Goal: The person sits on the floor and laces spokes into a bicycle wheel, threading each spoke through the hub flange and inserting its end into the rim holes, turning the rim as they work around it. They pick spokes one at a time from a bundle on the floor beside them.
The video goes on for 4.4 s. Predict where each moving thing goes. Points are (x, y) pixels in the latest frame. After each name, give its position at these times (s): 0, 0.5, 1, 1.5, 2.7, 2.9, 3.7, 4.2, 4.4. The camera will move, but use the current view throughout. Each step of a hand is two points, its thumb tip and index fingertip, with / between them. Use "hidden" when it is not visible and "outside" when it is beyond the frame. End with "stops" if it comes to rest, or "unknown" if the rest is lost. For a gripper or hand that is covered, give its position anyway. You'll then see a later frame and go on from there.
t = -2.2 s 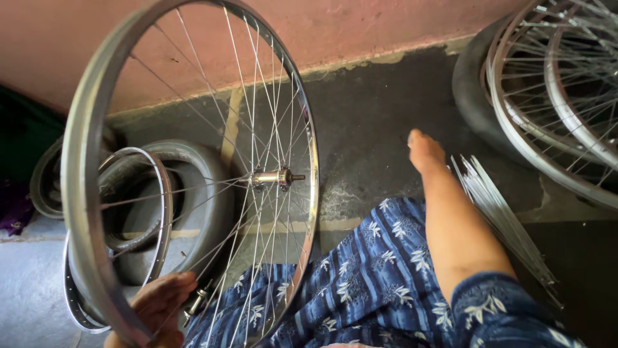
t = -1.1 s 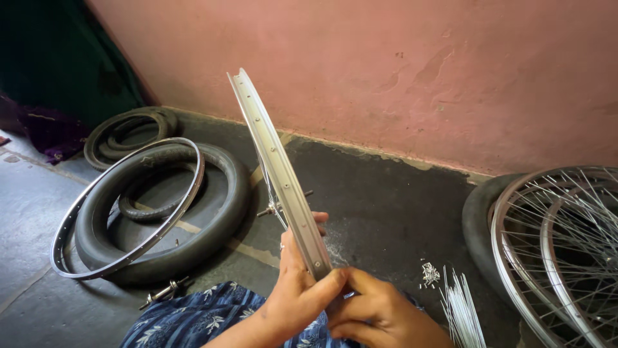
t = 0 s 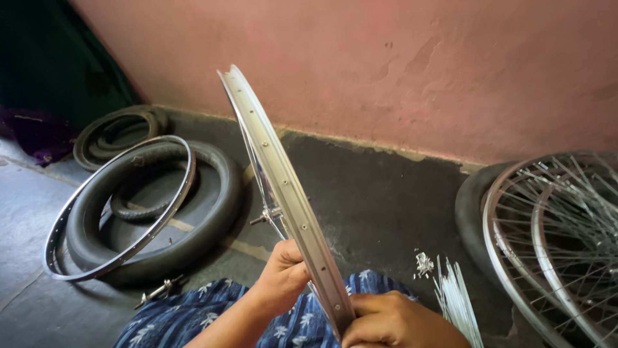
left hand: (323, 259)/(329, 266) (331, 252)/(339, 251) (334, 249)/(341, 246) (339, 249)/(344, 246) (333, 255)/(343, 242) (332, 250)/(342, 242) (328, 247)/(341, 249) (325, 252)/(336, 244) (328, 252)/(337, 245)
right hand: outside/(354, 347) (351, 269)/(354, 255) (346, 256)/(351, 249) (347, 255)/(350, 245) (352, 267)/(339, 249) (353, 266)/(334, 247) (348, 267)/(345, 240) (352, 267)/(355, 237) (351, 266)/(355, 238)

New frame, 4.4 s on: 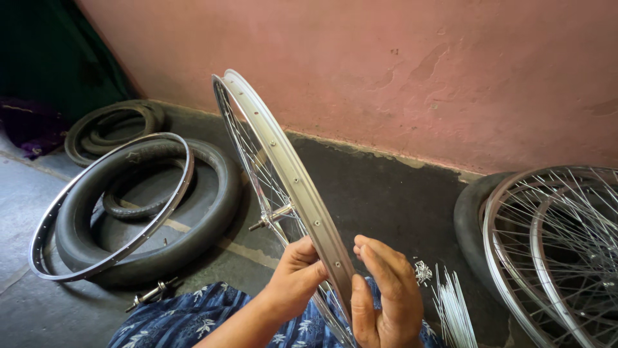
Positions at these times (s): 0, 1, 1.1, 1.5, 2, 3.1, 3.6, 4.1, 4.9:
silver spoked bicycle wheel: (288, 208) (286, 208) (284, 208) (285, 204) (238, 203) (212, 184) (223, 181) (264, 174) hidden
thin steel spoke: hidden hidden hidden hidden hidden hidden hidden (489, 331) (301, 274)
left hand: (332, 260)/(341, 253) (326, 258)/(335, 251) (326, 258)/(336, 254) (322, 255)/(338, 248) (218, 265)/(209, 210) (117, 263)/(135, 214) (178, 128)/(165, 62) (260, 84)/(264, 72) unknown
right hand: (358, 277)/(364, 249) (352, 278)/(357, 249) (351, 279)/(356, 251) (349, 273)/(359, 247) (276, 297)/(275, 299) (353, 247)/(347, 231) outside outside outside/(327, 328)

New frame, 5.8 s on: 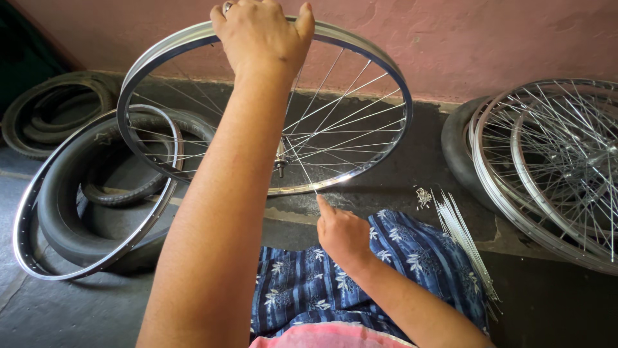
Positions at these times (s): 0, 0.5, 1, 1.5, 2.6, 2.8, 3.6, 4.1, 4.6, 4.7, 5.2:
silver spoked bicycle wheel: (266, 106) (268, 106) (267, 106) (273, 107) (270, 110) (269, 110) (269, 110) (268, 110) (268, 108) (270, 107) (284, 122)
thin steel spoke: (302, 167) (287, 160) hidden hidden hidden hidden hidden hidden hidden hidden hidden
thin steel spoke: hidden hidden hidden hidden (311, 212) (304, 206) (292, 186) (290, 190) (286, 166) (292, 163) (320, 149)
left hand: (306, 3)/(270, 9) (302, 7)/(266, 24) (296, 6)/(261, 24) (312, 8)/(273, 23) (302, 8)/(264, 23) (308, 9)/(270, 23) (304, 8)/(266, 26) (303, 8)/(265, 26) (304, 8)/(266, 23) (304, 12)/(266, 26) (292, 36)/(266, 46)
right hand: (322, 216)/(319, 195) (287, 208)/(284, 182) (425, 210)/(432, 197) (482, 274)/(480, 273) (340, 279)/(339, 266) (327, 262)/(326, 251) (303, 232)/(299, 222) (301, 236)/(297, 226) (297, 199)/(286, 183) (308, 191)/(288, 167) (411, 200)/(413, 191)

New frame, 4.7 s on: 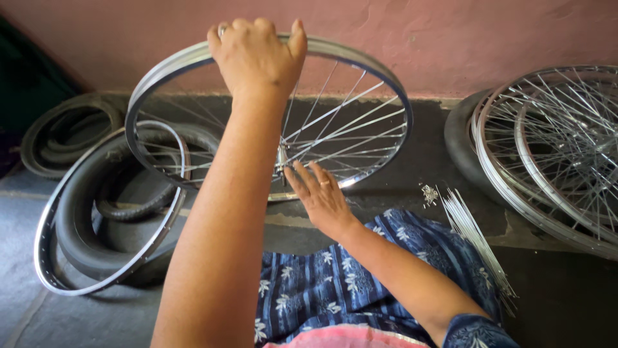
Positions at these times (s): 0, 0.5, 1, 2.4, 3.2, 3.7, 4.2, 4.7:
silver spoked bicycle wheel: (270, 116) (285, 129) (254, 152) (286, 130) (293, 140) (285, 150) (278, 158) (275, 164)
thin steel spoke: hidden hidden (327, 163) hidden hidden hidden (256, 118) (255, 118)
thin steel spoke: (295, 169) (322, 154) (350, 139) (380, 174) (370, 178) (371, 173) (371, 172) (368, 177)
left hand: (297, 22)/(262, 39) (287, 47)/(263, 57) (210, 89)/(229, 25) (267, 24)/(260, 2) (301, 36)/(281, 6) (273, 48)/(253, 21) (259, 54)/(241, 35) (249, 71)/(239, 54)
right hand: (313, 196)/(292, 172) (414, 199)/(415, 190) (342, 188)/(356, 147) (316, 207)/(306, 189) (312, 208)/(303, 203) (290, 149)/(285, 123) (271, 144)/(257, 124) (273, 139)/(265, 134)

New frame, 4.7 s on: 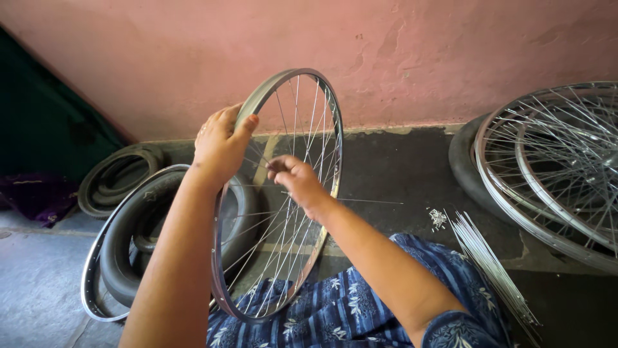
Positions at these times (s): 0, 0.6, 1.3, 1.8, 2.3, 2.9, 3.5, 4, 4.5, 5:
silver spoked bicycle wheel: (277, 193) (276, 194) (269, 191) (261, 178) (268, 177) (279, 183) (319, 181) (316, 184) (323, 188) (328, 184)
thin steel spoke: (261, 155) (262, 148) (254, 182) hidden hidden hidden hidden hidden hidden hidden
thin steel spoke: (362, 201) (359, 193) (353, 165) (353, 156) (357, 157) (355, 154) (354, 152) (339, 146) (336, 146) (342, 143)
left hand: (250, 118)/(244, 105) (246, 172)/(236, 133) (246, 219)/(236, 187) (239, 241)/(237, 208) (246, 257)/(233, 203) (267, 258)/(250, 205) (345, 226)/(328, 183) (357, 210)/(327, 174) (349, 219)/(356, 204) (366, 209)/(372, 210)
right hand: (277, 172)/(270, 168) (272, 160)/(270, 156) (267, 206)/(262, 201) (339, 176)/(337, 175) (426, 208)/(429, 214) (423, 205)/(425, 203) (379, 194)/(380, 186) (389, 266)/(386, 262) (400, 284)/(394, 279) (408, 285)/(401, 279)

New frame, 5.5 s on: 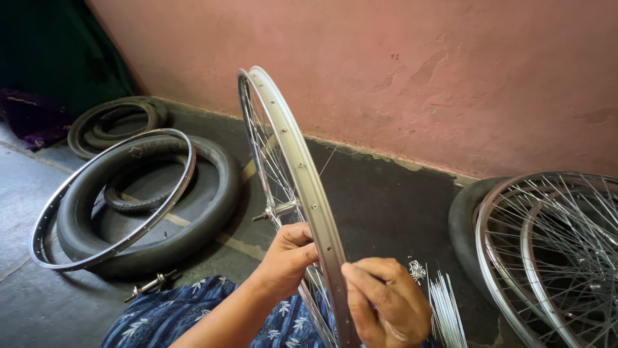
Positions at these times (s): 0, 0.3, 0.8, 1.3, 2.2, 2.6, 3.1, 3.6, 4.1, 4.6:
silver spoked bicycle wheel: (297, 205) (296, 206) (289, 205) (293, 207) (288, 201) (288, 200) (289, 200) (288, 200) (253, 191) (237, 196)
thin steel spoke: (326, 162) (325, 162) (321, 161) (319, 161) (321, 162) (321, 161) (320, 158) (321, 160) (324, 174) (340, 199)
left hand: (324, 248)/(331, 247) (328, 247)/(334, 242) (327, 245)/(334, 241) (327, 248)/(336, 241) (320, 249)/(329, 248) (317, 249)/(326, 244) (319, 239)/(335, 235) (316, 241)/(325, 231) (226, 237)/(233, 200) (168, 251)/(180, 200)
right hand: (351, 276)/(352, 267) (343, 255)/(345, 246) (333, 252)/(334, 242) (342, 270)/(330, 251) (342, 272)/(371, 242) (340, 271)/(366, 244) (338, 268)/(355, 241) (335, 264)/(349, 242) (227, 326)/(244, 288) (327, 214)/(339, 209)

